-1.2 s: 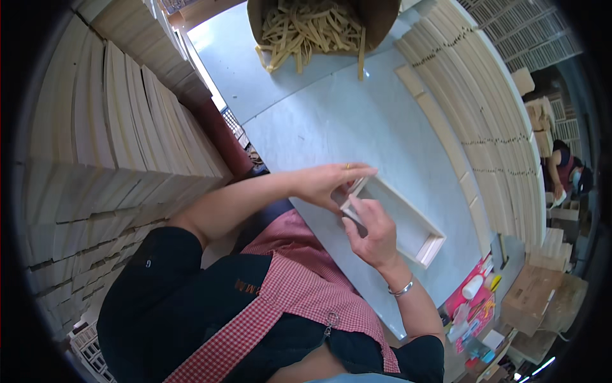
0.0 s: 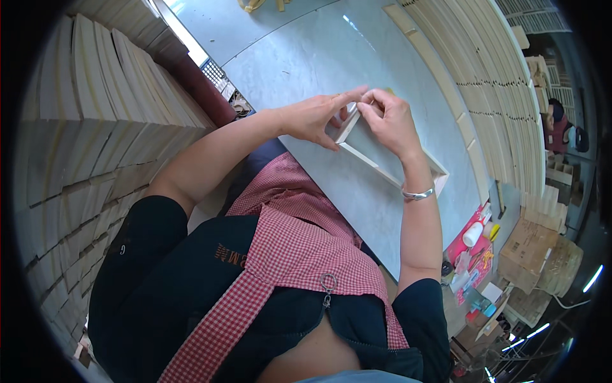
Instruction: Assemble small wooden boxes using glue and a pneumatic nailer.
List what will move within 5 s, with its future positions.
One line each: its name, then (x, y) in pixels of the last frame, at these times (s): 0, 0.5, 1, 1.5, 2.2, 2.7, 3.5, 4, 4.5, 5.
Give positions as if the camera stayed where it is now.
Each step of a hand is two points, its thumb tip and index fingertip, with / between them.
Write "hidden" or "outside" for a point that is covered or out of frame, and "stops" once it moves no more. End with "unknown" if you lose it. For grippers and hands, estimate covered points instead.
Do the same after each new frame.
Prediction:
rectangular wooden box frame: (392, 156) (391, 153) (393, 151) (392, 147) (397, 160) (389, 155) (384, 166) (398, 173) stops
tan rubber band: (385, 93) (351, 130) (390, 156) (390, 150) (395, 161) (387, 157) (392, 168) (395, 175) hidden hidden
white glue bottle with red nozzle: (473, 233) (473, 233) (473, 233) (473, 233) (473, 233) (473, 233) (473, 233) (474, 229) (432, 194) (416, 167)
left hand: (331, 147)/(362, 92) (334, 144)/(363, 95) (328, 136)/(360, 94) (327, 140)/(360, 93) (363, 111)/(341, 127) (349, 107)/(348, 101) (324, 149)/(355, 102) (340, 159)/(369, 113) (342, 156)/(374, 112) (342, 158)/(375, 114)
right hand: (365, 106)/(368, 109) (335, 174)/(337, 168) (437, 208)/(453, 188) (439, 190)/(449, 178) (448, 191)/(447, 184) (435, 183)/(439, 179) (450, 202)/(454, 198) (472, 223)/(474, 234) (436, 203)/(452, 195) (409, 170)/(437, 164)

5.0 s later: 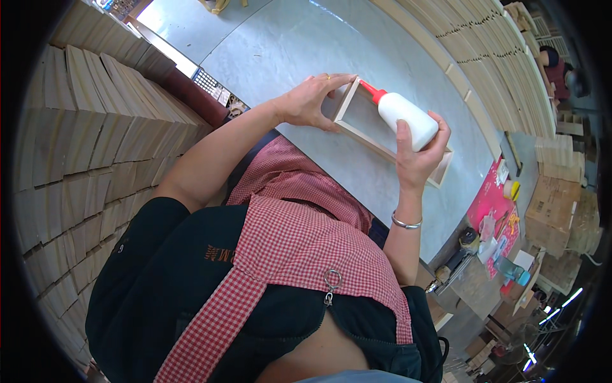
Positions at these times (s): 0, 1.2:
white glue bottle with red nozzle: (404, 118) (465, 186)
right hand: (398, 123)/(429, 113) (461, 188)/(480, 190)

